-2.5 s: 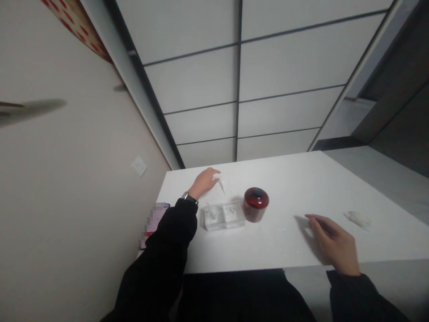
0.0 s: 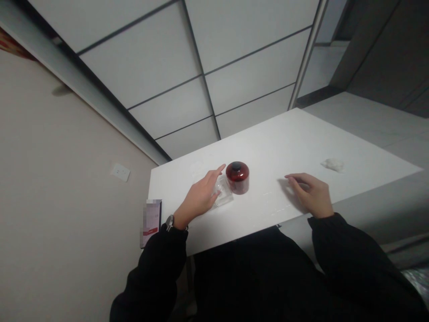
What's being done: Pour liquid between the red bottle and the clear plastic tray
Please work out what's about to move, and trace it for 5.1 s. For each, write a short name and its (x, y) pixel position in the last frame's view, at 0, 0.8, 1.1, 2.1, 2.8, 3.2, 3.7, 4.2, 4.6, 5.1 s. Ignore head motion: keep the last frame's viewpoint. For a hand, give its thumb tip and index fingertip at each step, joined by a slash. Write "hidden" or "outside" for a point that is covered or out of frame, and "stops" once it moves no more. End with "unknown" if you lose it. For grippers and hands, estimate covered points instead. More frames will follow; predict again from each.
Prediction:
left hand: (218, 192)/(224, 166) (220, 193)/(225, 163) (221, 194)/(226, 164) (220, 191)/(219, 160) (223, 190)/(215, 184) (221, 188)/(216, 185) (220, 190)/(216, 186) (220, 202)/(214, 184) (220, 200)/(214, 183) (219, 198)/(214, 182)
right hand: (289, 178)/(285, 179) (288, 179)/(285, 180) (289, 178)/(285, 180) (289, 178)/(285, 179) (287, 179)/(284, 180) (287, 179)/(284, 180) (287, 180)/(284, 180) (287, 181)/(283, 181) (326, 173)/(320, 168) (275, 206)/(259, 196)

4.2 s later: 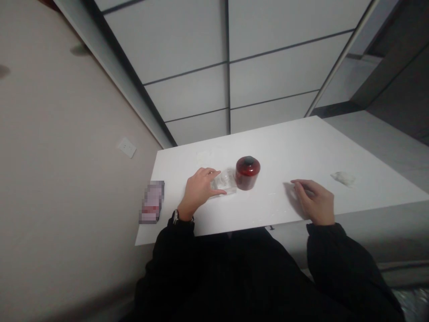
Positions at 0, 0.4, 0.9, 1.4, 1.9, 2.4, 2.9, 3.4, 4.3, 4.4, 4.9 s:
right hand: (296, 184)/(291, 183) (335, 183)/(330, 178) (278, 206)/(263, 194) (265, 204)/(256, 192) (263, 212)/(257, 192) (263, 218)/(251, 204) (262, 228)/(250, 208) (261, 212)/(256, 193) (235, 226)/(232, 202) (280, 206)/(282, 190) (255, 211)/(262, 191)

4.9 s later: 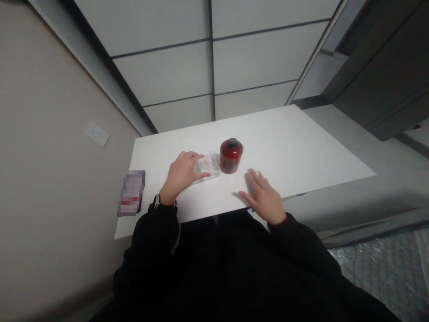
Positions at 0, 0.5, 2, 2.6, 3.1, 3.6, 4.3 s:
left hand: (209, 174)/(204, 158) (208, 174)/(204, 158) (208, 172)/(197, 146) (201, 224)/(191, 202) (233, 216)/(218, 185) (243, 211)/(225, 182) (265, 209)/(245, 177)
right hand: (238, 195)/(245, 176) (229, 216)/(223, 195) (300, 177)/(303, 168) (305, 192)/(317, 174) (307, 192)/(318, 175) (307, 191)/(313, 175) (306, 192)/(309, 174)

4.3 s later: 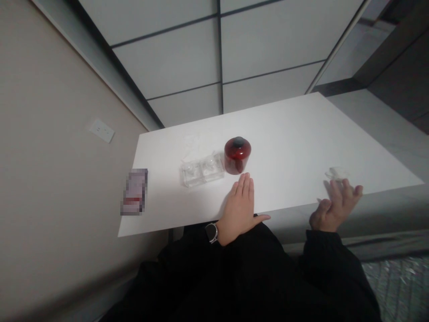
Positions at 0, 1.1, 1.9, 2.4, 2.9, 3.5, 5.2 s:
left hand: (272, 218)/(251, 179) (298, 209)/(286, 170) (228, 229)/(220, 197) (273, 221)/(260, 184) (302, 209)/(291, 179) (264, 217)/(260, 191) (256, 219)/(264, 197)

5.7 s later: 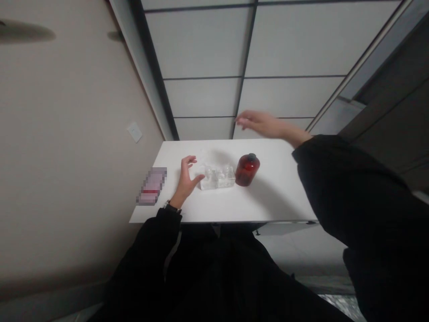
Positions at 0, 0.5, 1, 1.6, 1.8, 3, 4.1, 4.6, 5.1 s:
left hand: (206, 177)/(195, 159) (217, 185)/(212, 161) (215, 182)/(215, 171) (216, 183)/(214, 169) (216, 184)/(213, 171) (215, 184)/(211, 167) (215, 184)/(211, 170) (214, 184)/(210, 172) (214, 184)/(210, 167)
right hand: (238, 117)/(236, 120) (223, 156)/(221, 153) (231, 181)/(224, 169) (232, 181)/(228, 173) (231, 181)/(227, 172) (202, 178)/(201, 167) (209, 173)/(205, 175) (210, 170)/(203, 172) (214, 166)/(205, 167)

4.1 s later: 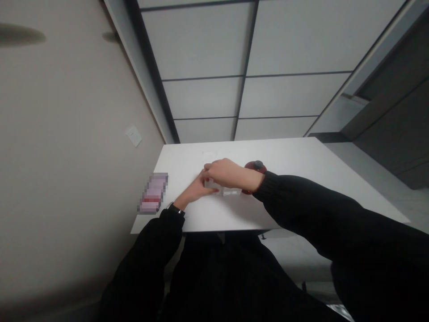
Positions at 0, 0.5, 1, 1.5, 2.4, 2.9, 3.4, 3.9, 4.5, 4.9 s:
small white pump cap with tube: hidden hidden (214, 171) (214, 170) (212, 167) (212, 167) (212, 168) (214, 167) (222, 153) (227, 153)
left hand: (219, 189)/(214, 175) (218, 189)/(214, 176) (218, 190)/(213, 171) (218, 190)/(213, 173) (219, 190)/(214, 172) (219, 190)/(214, 173) (219, 190)/(214, 174) (219, 190)/(213, 174) (210, 170)/(205, 151) (226, 146)/(228, 142)
right hand: (212, 178)/(208, 180) (214, 175)/(206, 178) (218, 171)/(209, 172) (217, 172)/(208, 171) (209, 172)/(208, 167) (210, 171)/(210, 165) (214, 169)/(212, 165) (215, 168)/(214, 163) (218, 156)/(220, 147) (219, 151)/(228, 152)

